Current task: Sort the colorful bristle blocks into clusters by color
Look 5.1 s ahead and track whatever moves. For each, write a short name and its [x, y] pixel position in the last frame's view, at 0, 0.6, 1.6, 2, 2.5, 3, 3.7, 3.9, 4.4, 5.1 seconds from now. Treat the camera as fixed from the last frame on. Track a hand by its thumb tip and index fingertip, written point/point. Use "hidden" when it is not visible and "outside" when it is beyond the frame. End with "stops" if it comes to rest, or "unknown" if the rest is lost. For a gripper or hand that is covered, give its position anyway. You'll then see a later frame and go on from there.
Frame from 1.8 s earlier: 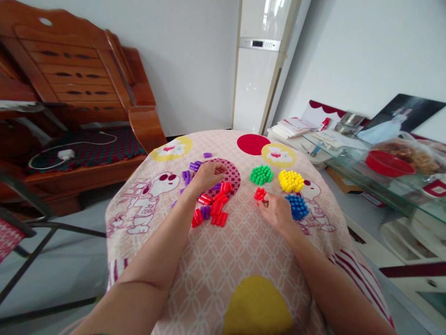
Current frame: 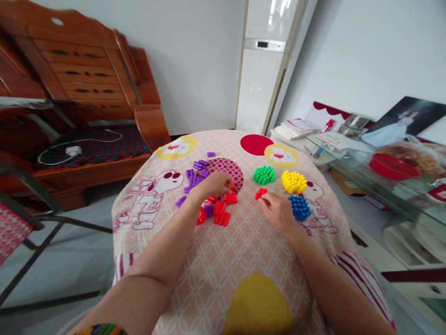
red bristle block: [220, 208] [217, 212] [242, 211] [253, 203] [259, 198] stops
red bristle block: [222, 219] [222, 219] [222, 219] [222, 219] [220, 228] [242, 212] [242, 217] [241, 217] [237, 213] [237, 213]
left hand: [227, 191]/[229, 191] [224, 211]/[229, 205] [246, 207]/[245, 205] [239, 204]/[239, 203] [229, 227]/[232, 217] [247, 207]/[248, 205] [248, 204]/[250, 201] [233, 186]/[235, 179] [226, 184]/[228, 180] [199, 219]/[202, 208]
right hand: [261, 199]/[259, 203] [245, 215]/[240, 213] [250, 210]/[241, 205] [258, 205]/[258, 207] [262, 202]/[264, 203] [254, 210]/[249, 205] [247, 221]/[251, 221] stops

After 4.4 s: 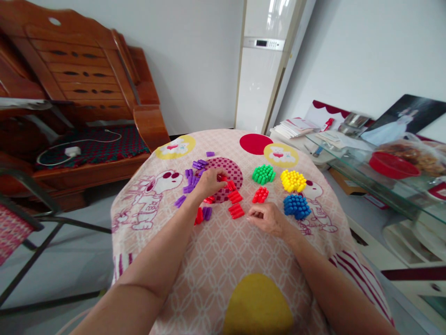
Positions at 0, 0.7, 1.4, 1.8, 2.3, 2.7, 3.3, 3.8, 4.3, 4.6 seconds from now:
red bristle block: [199, 217] [198, 212] [256, 193] [259, 198] stops
red bristle block: [236, 197] [236, 197] [236, 197] [236, 197] [236, 197] [239, 197] [250, 207] [271, 194] [270, 197] [267, 197]
left hand: [225, 183]/[228, 179] [198, 219]/[202, 208] [254, 197]/[251, 194] [234, 187]/[238, 185] [231, 191]/[233, 189] [234, 196]/[237, 194] [253, 200]/[249, 198] [238, 197]/[242, 195] [235, 197]/[239, 197] [237, 214]/[241, 204]
right hand: [249, 219]/[250, 221] [249, 218]/[251, 223] [256, 202]/[258, 209] [266, 203]/[269, 209] [261, 204]/[263, 208] [265, 197]/[262, 201] [249, 210]/[246, 201] [270, 200]/[268, 191] [269, 202]/[264, 194] [267, 205]/[262, 189]

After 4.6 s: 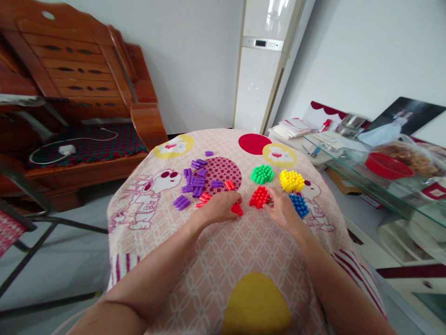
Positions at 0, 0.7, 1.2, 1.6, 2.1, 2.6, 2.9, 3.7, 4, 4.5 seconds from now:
red bristle block: [237, 209] [246, 191] [251, 194] [251, 194] [251, 194] hidden hidden hidden hidden hidden
red bristle block: [229, 185] [229, 185] [229, 185] [229, 185] [235, 190] [249, 187] [251, 189] hidden hidden hidden
red bristle block: [206, 197] [206, 197] [208, 197] [210, 197] hidden hidden hidden [236, 188] [247, 190] [248, 192]
left hand: [236, 214]/[240, 204] [244, 194]/[253, 185] [233, 186]/[243, 176] [206, 197]/[209, 197] [233, 191]/[235, 190] [243, 191]/[253, 188] [238, 186]/[250, 181] [240, 194]/[239, 192] [248, 198]/[245, 194] [206, 198]/[209, 195]

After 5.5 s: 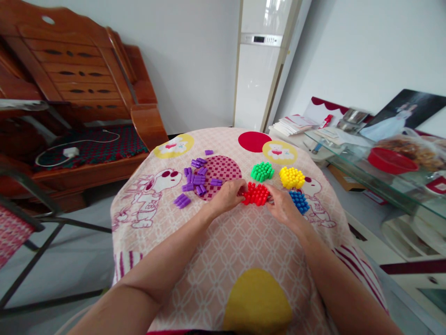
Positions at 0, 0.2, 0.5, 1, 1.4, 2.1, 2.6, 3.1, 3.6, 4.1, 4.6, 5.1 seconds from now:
purple bristle block: [216, 182] [216, 182] [216, 182] [216, 182] [216, 182] [217, 187] [224, 212] [229, 245] stops
bunch of purple bristle blocks: [195, 177] [195, 177] [195, 177] [195, 177] [195, 177] [195, 213] [186, 207] [207, 211] [207, 211] [214, 220] [211, 233] [158, 285]
left hand: [241, 198]/[245, 195] [241, 200]/[244, 193] [240, 196]/[244, 191] [210, 156]/[207, 146] [208, 161]/[207, 157] [217, 186]/[216, 179] [223, 205]/[226, 201] [193, 190]/[199, 181] [188, 194]/[193, 188] [212, 200]/[220, 191] [227, 207]/[232, 199] [238, 215]/[241, 210]
right hand: [267, 202]/[259, 185] [268, 202]/[260, 185] [268, 203]/[259, 186] [270, 200]/[261, 184] [271, 198]/[263, 182] [251, 233]/[244, 217] [262, 230]/[256, 222] [264, 229]/[258, 222] [263, 228]/[258, 223] [263, 229]/[259, 221] [262, 229]/[259, 216] [262, 228]/[259, 225]

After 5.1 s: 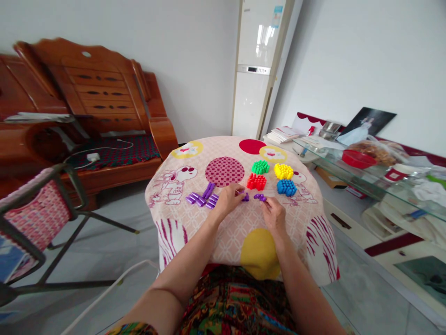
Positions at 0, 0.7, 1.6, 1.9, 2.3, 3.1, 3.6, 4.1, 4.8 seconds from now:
purple bristle block: [192, 198] [191, 195] [257, 197] [257, 197] [260, 197] [261, 198] hidden hidden hidden
left hand: [244, 194]/[246, 191] [194, 200]/[194, 196] [259, 203]/[260, 194] [258, 204]/[262, 197] [255, 202]/[258, 191] [246, 192]/[249, 187] [255, 196]/[258, 189] [245, 197]/[245, 194] [252, 202]/[256, 195]
right hand: [263, 203]/[260, 202] [262, 198]/[263, 201] [265, 201]/[262, 197] stops

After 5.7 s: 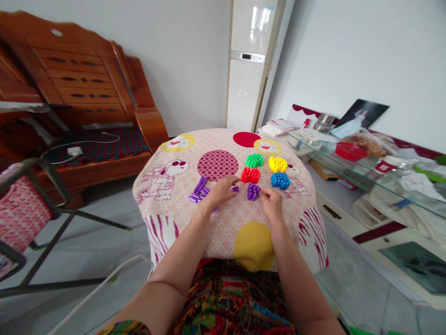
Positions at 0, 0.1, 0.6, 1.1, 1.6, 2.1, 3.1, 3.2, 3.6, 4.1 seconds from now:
left hand: [233, 193]/[241, 183] [235, 194]/[241, 182] [241, 188]/[245, 188] [233, 185]/[239, 176] [226, 191]/[227, 188] [239, 181]/[237, 183] [246, 189]/[243, 189] [241, 188]/[240, 188] [233, 202]/[237, 198] [241, 190]/[242, 184]

